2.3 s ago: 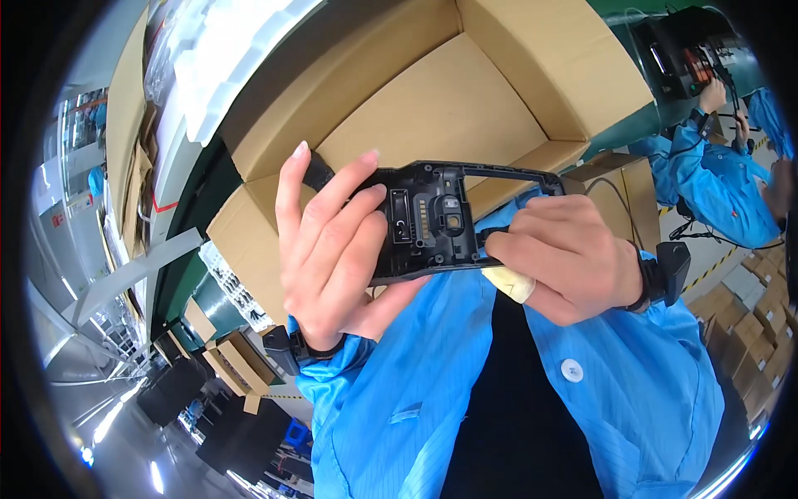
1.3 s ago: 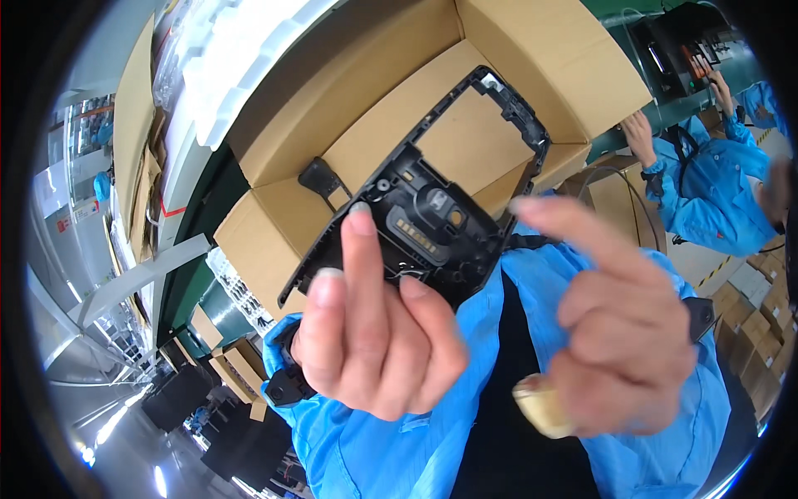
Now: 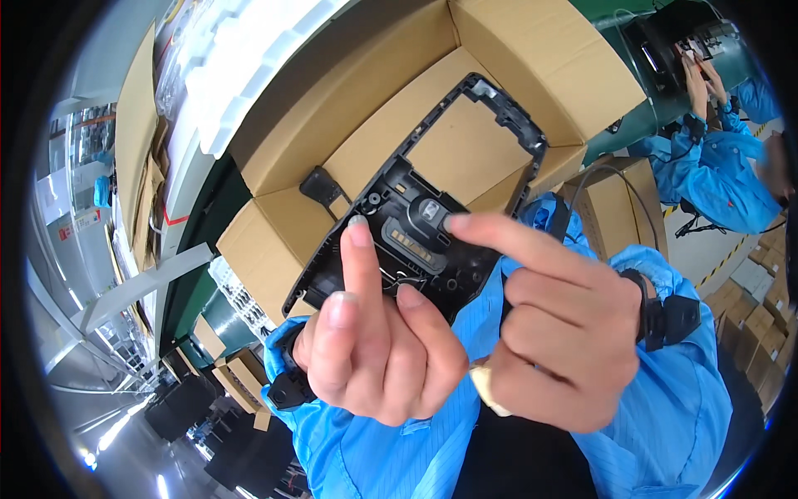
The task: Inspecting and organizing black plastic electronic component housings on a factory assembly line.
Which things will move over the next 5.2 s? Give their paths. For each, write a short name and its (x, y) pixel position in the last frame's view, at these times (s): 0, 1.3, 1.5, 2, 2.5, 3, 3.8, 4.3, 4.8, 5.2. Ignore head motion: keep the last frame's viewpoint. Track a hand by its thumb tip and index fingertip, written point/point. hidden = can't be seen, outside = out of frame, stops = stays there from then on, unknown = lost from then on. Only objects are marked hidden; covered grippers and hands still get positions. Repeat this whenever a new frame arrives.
black plastic housing frame: (421, 210) (434, 228) (438, 224) (437, 211) (360, 177) (349, 183) (397, 161) stops
black plastic housing frame: hidden hidden hidden hidden hidden (626, 121) (659, 85) (565, 152) (557, 156) (565, 153)
left hand: (407, 288)/(401, 295) (394, 259)/(390, 262) (400, 255)/(391, 244) (417, 231)/(401, 219) (345, 172)/(337, 155) (322, 173)/(321, 169) (425, 181)/(418, 151) (502, 179)/(533, 135) (461, 202)/(502, 138) (473, 190)/(504, 136)
right hand: (510, 320)/(533, 345) (514, 253)/(513, 221) (510, 244)/(513, 220) (502, 206)/(500, 187) (511, 160)/(512, 150) (624, 153)/(625, 145) (647, 127)/(651, 126) (594, 209)/(590, 179) (591, 213)/(587, 181) (593, 225)/(579, 195)

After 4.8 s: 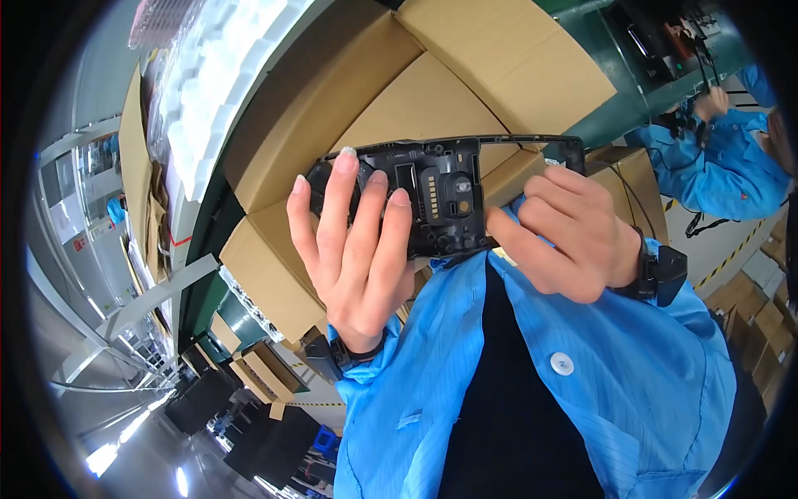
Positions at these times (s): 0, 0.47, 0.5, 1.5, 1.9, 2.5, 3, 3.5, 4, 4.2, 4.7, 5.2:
black plastic housing frame: (449, 197) (455, 196) (455, 196) (452, 205) (456, 208) (367, 157) (355, 164) (359, 170) (342, 169) stops
black plastic housing frame: hidden hidden hidden (605, 114) (605, 114) (605, 114) (605, 114) (591, 77) (612, 73) (612, 51) (421, 249) (392, 261)
left hand: (381, 236)/(394, 185) (390, 225)/(401, 180) (390, 225)/(402, 181) (402, 243)/(400, 193) (407, 246)/(399, 203) (348, 168)/(337, 153) (335, 162)/(323, 141) (325, 166)/(316, 145) (319, 189)/(313, 180) (346, 241)/(305, 211) (391, 270)/(394, 213) (372, 257)/(355, 222)
right hand: (517, 239)/(501, 212) (519, 253)/(479, 232) (520, 253)/(478, 231) (509, 246)/(501, 210) (515, 241)/(516, 216) (508, 163)/(498, 140) (534, 169)/(529, 153) (595, 106)/(597, 96) (617, 99)/(618, 101) (609, 122)/(614, 116) (497, 263)/(493, 250) (488, 272)/(476, 257)

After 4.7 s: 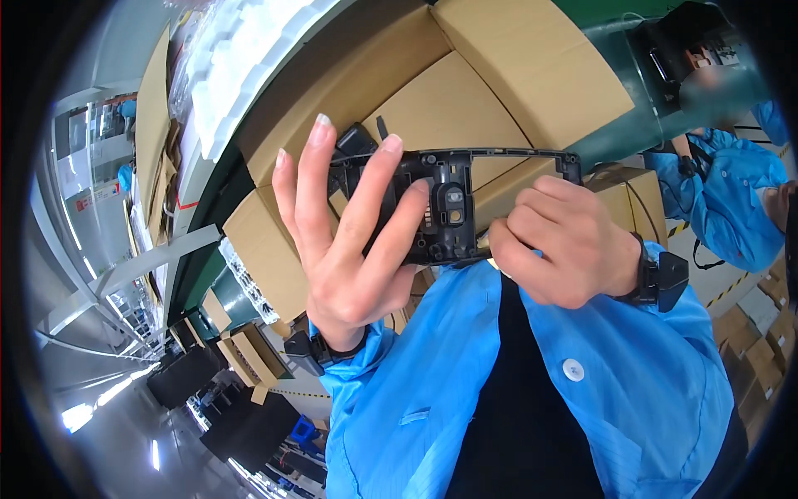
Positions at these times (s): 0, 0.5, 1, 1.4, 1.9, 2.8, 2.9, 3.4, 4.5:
black plastic housing frame: (449, 206) (420, 213) (425, 223) (418, 241) (422, 250) (423, 238) (425, 236) (427, 256) (409, 135)
left hand: (403, 245)/(416, 185) (385, 229)/(377, 188) (387, 244)/(385, 194) (386, 252)/(382, 204) (391, 251)/(381, 211) (389, 256)/(381, 215) (391, 256)/(381, 214) (387, 261)/(376, 230) (355, 141)/(334, 128)
right hand: (510, 249)/(508, 233) (501, 256)/(492, 238) (507, 271)/(459, 254) (497, 280)/(452, 260) (501, 274)/(461, 250) (495, 271)/(473, 246) (496, 270)/(474, 246) (497, 280)/(479, 258) (505, 144)/(495, 113)

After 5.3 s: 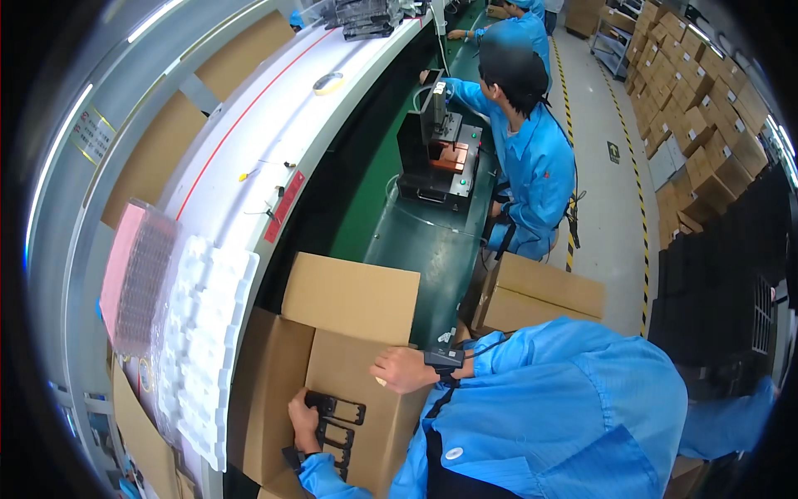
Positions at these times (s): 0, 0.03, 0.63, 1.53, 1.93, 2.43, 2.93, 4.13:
black plastic housing frame: (334, 407) (335, 408) (314, 413) (327, 411) stops
left hand: (313, 408)/(307, 391) (313, 410)/(307, 391) (350, 412)/(342, 403) (376, 404)/(366, 394) (390, 403)/(390, 400) (393, 405)/(394, 401) (383, 414)/(385, 413) (391, 401)/(391, 398)
right hand: (383, 381)/(380, 373) (383, 381)/(379, 373) (389, 383)/(391, 378) (406, 377)/(400, 373) (401, 385)/(401, 376) (399, 392)/(400, 389) (396, 401)/(394, 399) (395, 383)/(399, 377)

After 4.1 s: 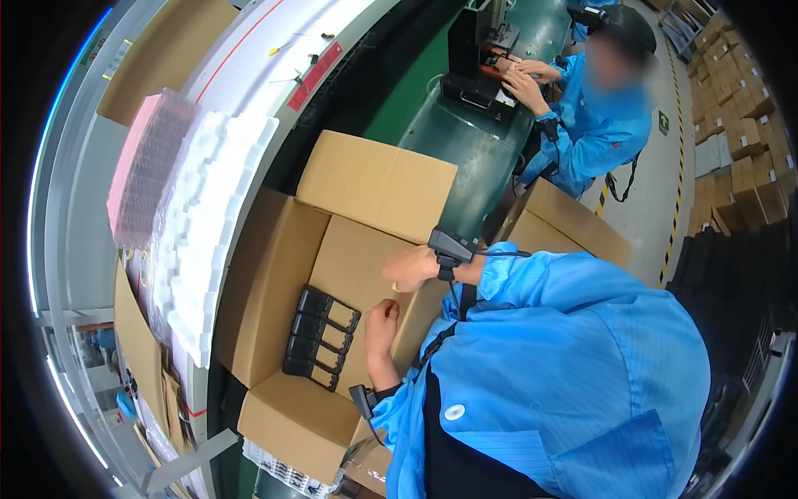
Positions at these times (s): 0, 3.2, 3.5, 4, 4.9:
right hand: (403, 285)/(409, 281) (402, 283)/(398, 278) (399, 285)/(396, 278) (400, 294)/(395, 289) (405, 313)/(406, 311)

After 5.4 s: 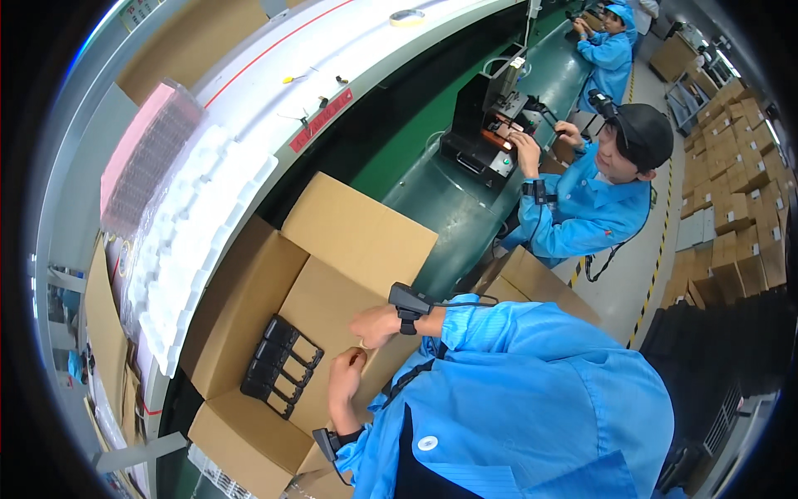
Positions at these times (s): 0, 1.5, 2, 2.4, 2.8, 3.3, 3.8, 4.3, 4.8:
black plastic housing frame with flex cable: (539, 114) (539, 114) (427, 218) (456, 243) (386, 329) (345, 371) (354, 378) (355, 386) (359, 393)
left hand: (362, 354)/(363, 352) (363, 343)/(363, 345) (379, 369)/(367, 366) (380, 370)/(370, 361) (351, 384)/(315, 340) (341, 406)/(341, 369) (353, 404)/(335, 379) (350, 407)/(335, 390) (357, 415)/(336, 396)
right hand: (370, 341)/(375, 336) (447, 212)/(442, 209) (432, 244)/(436, 230) (461, 263)/(471, 260) (426, 344)/(434, 321) (396, 382)/(385, 357) (395, 391)/(384, 365) (392, 401)/(383, 372) (397, 405)/(389, 379)

